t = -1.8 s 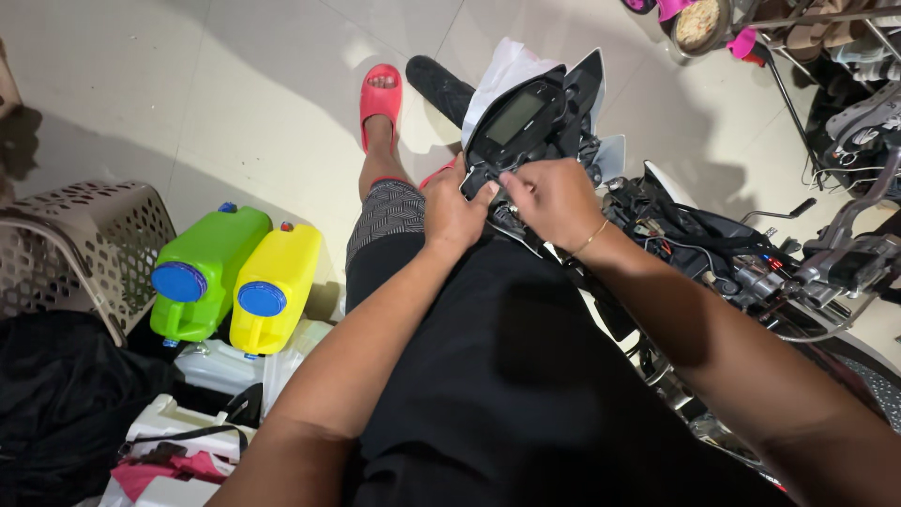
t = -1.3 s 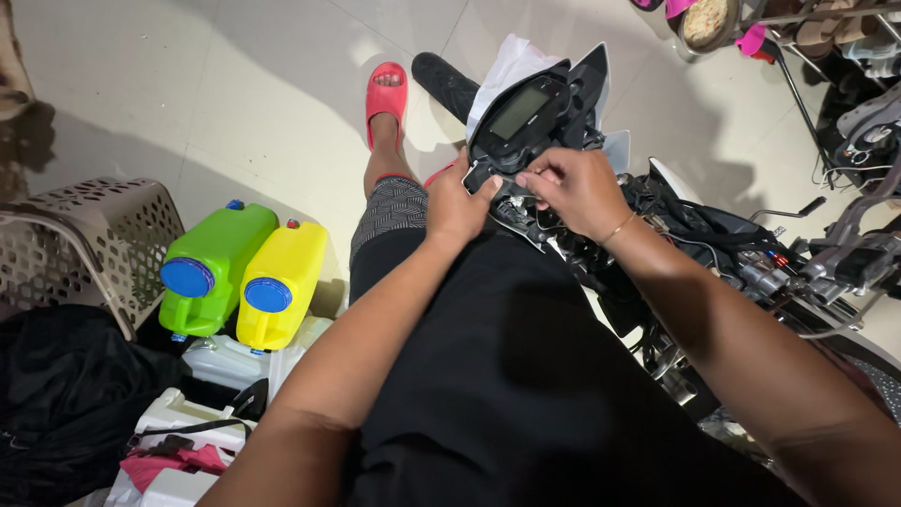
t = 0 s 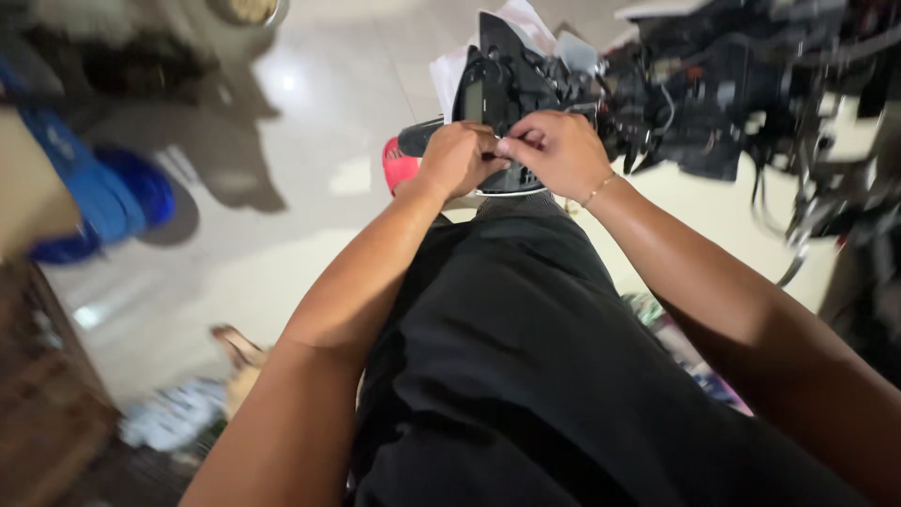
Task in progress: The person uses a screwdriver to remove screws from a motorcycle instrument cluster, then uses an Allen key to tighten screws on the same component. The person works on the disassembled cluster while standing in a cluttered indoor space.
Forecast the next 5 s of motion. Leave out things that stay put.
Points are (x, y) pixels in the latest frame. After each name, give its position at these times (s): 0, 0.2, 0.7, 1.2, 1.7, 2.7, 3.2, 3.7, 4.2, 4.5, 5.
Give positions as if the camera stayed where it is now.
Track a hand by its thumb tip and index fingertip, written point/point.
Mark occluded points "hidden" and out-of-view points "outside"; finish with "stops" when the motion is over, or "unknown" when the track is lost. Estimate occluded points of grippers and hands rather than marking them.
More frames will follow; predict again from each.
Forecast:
small metal Allen key: (498, 138) (487, 130) (466, 129) (469, 120) (473, 112) (480, 122) (509, 168) (532, 182) (545, 181) (522, 141) (477, 32)
small silver screw: hidden hidden hidden hidden (468, 107) (487, 146) (495, 163) (506, 156) (468, 122) (442, 99) (392, 55)
left hand: (505, 168)/(497, 154) (493, 146)/(487, 136) (470, 139)/(470, 131) (467, 131)/(472, 121) (476, 130)/(464, 120) (468, 142)/(474, 127) (487, 172)/(500, 161) (492, 171)/(493, 168) (493, 156)/(487, 151) (469, 98)/(472, 96) (390, 49)/(386, 50)
right hand: (505, 148)/(516, 140) (490, 136)/(489, 130) (475, 140)/(475, 113) (470, 120)/(462, 113) (481, 103)/(512, 95) (486, 139)/(478, 130) (523, 171)/(517, 168) (548, 189)/(546, 185) (558, 188)/(552, 183) (546, 146)/(533, 142) (495, 35)/(490, 34)

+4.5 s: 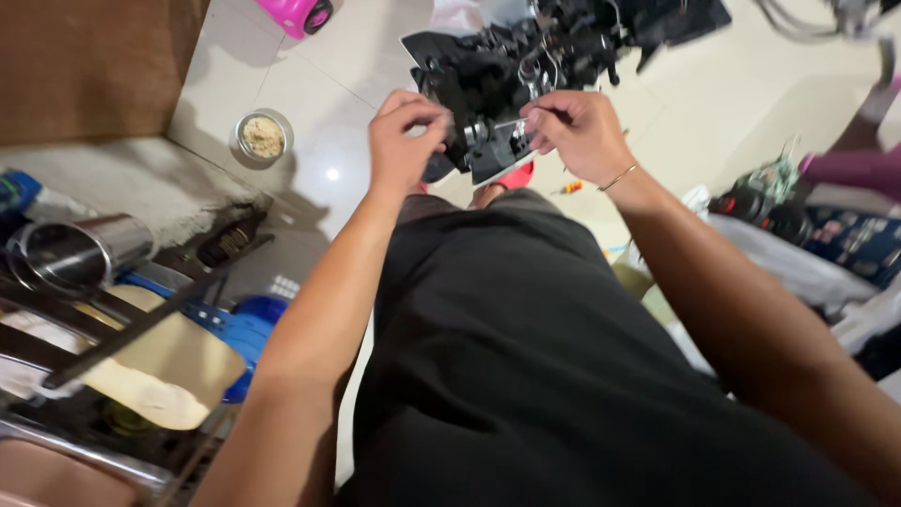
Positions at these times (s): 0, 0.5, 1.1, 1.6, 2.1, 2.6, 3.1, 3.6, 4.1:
small metal Allen key: (512, 123) (428, 67) (421, 46) (423, 42) (414, 45) (405, 49) (397, 52) (400, 57) (403, 63)
small silver screw: (428, 137) (371, 132) (361, 91) hidden hidden hidden hidden hidden hidden
left hand: (445, 121)/(446, 118) (369, 129)/(366, 133) (362, 88)/(363, 84) (422, 67)/(422, 82) (423, 62)/(427, 97) (416, 63)/(419, 91) (404, 56)/(409, 58) (410, 59)/(415, 74) (397, 55)/(410, 75)
right hand: (535, 112)/(525, 116) (442, 58)/(440, 60) (419, 51)/(426, 56) (421, 46)/(426, 56) (415, 71)/(440, 68) (432, 68)/(425, 76) (409, 57)/(403, 47) (419, 44)/(399, 43) (409, 59)/(408, 60)

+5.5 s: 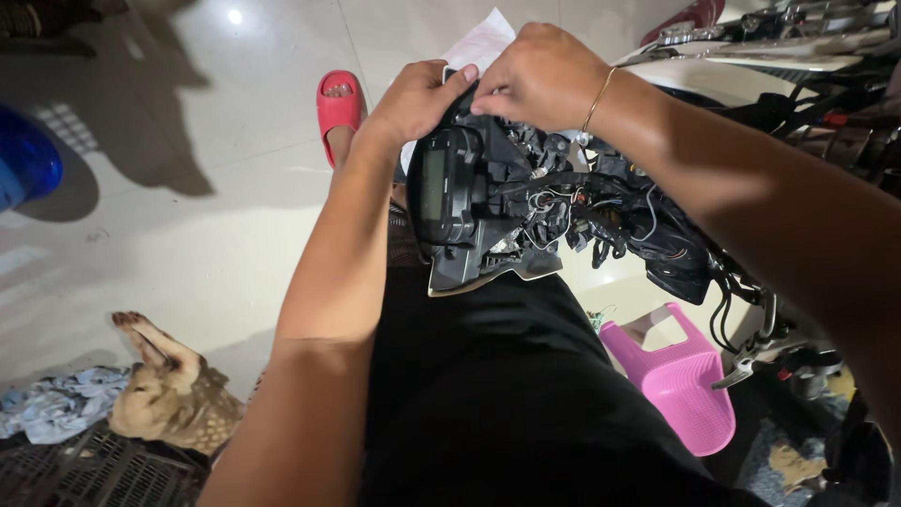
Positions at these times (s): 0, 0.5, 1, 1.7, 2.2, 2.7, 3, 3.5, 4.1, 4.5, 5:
small metal Allen key: hidden (476, 88) (462, 106) (475, 111) (475, 116) (477, 112) (471, 123) (467, 119) stops
small silver screw: hidden hidden (453, 105) hidden hidden hidden (468, 118) hidden hidden hidden hidden
left hand: (473, 70)/(453, 96) (467, 88)/(442, 107) (447, 111)/(456, 96) (469, 124)/(466, 106) (469, 125)/(467, 110) (470, 129)/(468, 110) (470, 125)/(456, 116) (471, 128)/(459, 117) (471, 130)/(457, 108) (472, 121)/(453, 114) (468, 123)/(458, 115)
right hand: (477, 111)/(484, 102) (480, 100)/(489, 106) (489, 106)/(477, 107) (479, 92)/(501, 84) (474, 109)/(462, 89) (487, 106)/(463, 113) (470, 112)/(468, 108) (465, 114)/(476, 92) (470, 109)/(465, 108) (469, 112)/(482, 106) (477, 116)/(463, 85)

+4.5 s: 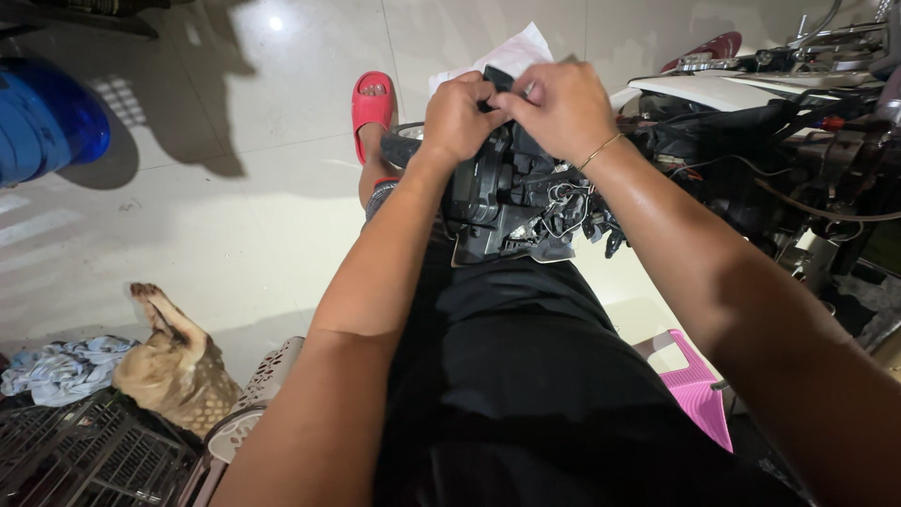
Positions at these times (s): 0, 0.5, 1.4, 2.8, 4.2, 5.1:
small silver screw: hidden hidden (497, 104) hidden (482, 60) hidden
left hand: (507, 116)/(490, 107) (504, 116)/(495, 108) (506, 122)/(490, 96) (497, 120)/(487, 95) (481, 56)/(482, 60) (466, 86)/(503, 35)
right hand: (508, 106)/(521, 102) (517, 109)/(509, 77) (531, 104)/(530, 107) (522, 104)/(524, 105) (535, 113)/(526, 124) (535, 101)/(529, 108)

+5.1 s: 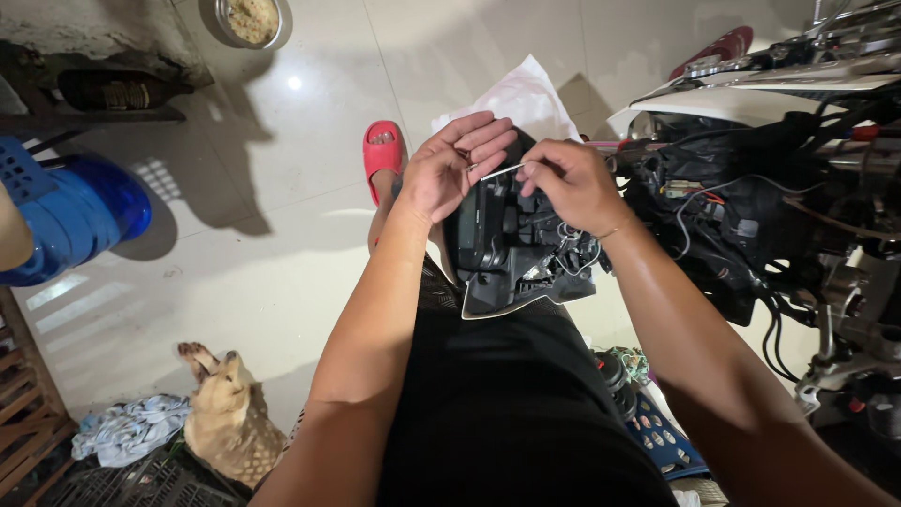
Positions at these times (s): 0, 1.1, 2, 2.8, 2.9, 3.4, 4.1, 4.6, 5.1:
small metal Allen key: (501, 172) (498, 164) (505, 146) (501, 145) (499, 145) (497, 152) (494, 143) (503, 155) (504, 143)
small silver screw: hidden (477, 128) (495, 145) (492, 146) (490, 144) (495, 154) hidden hidden (492, 144)
left hand: (462, 163)/(489, 114) (473, 125)/(492, 108) (489, 154)/(497, 139) (476, 134)/(477, 131) (479, 135)/(480, 134) (483, 144)/(480, 150) (496, 157)/(476, 152) (492, 154)/(480, 148) (481, 147)/(465, 117)
right hand: (528, 168)/(524, 174) (515, 179)/(521, 179) (509, 145)/(525, 150) (504, 147)/(523, 147) (504, 145)/(521, 143) (505, 150)/(526, 148) (494, 139)/(509, 135) (513, 148)/(516, 150) (518, 124)/(519, 127)

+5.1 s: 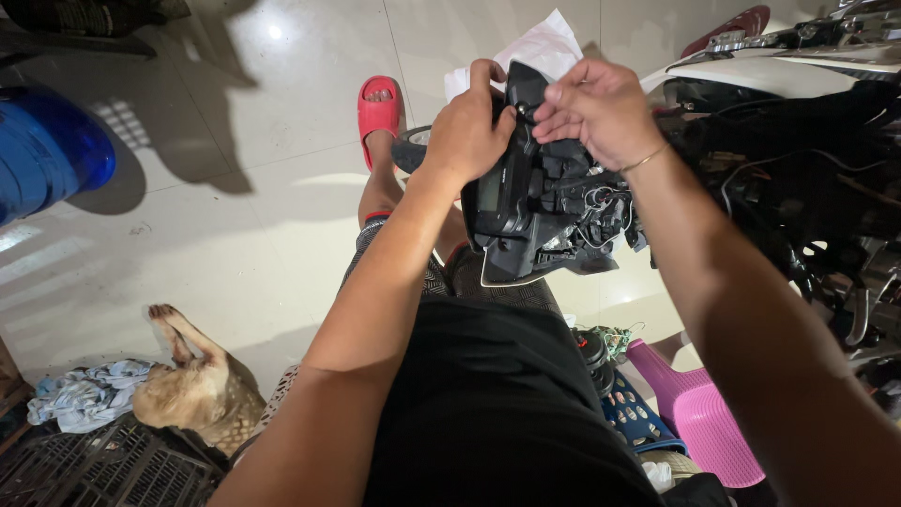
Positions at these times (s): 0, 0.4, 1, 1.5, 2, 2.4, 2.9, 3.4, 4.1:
small metal Allen key: (535, 107) (533, 104) (532, 104) (538, 99) (533, 99) (530, 104) (528, 101) (522, 102) (514, 104)
left hand: (508, 111)/(494, 76) (527, 115)/(523, 94) (526, 106)/(522, 94) (529, 113)/(521, 98) (522, 111)/(519, 99) (519, 111)/(517, 98) (518, 110)/(516, 99) (516, 109)/(513, 99) (513, 113)/(508, 104)
right hand: (553, 86)/(553, 91) (543, 81)/(554, 106) (542, 114)/(536, 92) (535, 74)/(550, 96) (540, 94)/(554, 95) (529, 115)/(532, 98) (530, 94)/(541, 80) (524, 106)/(534, 95) (518, 103)/(530, 127)

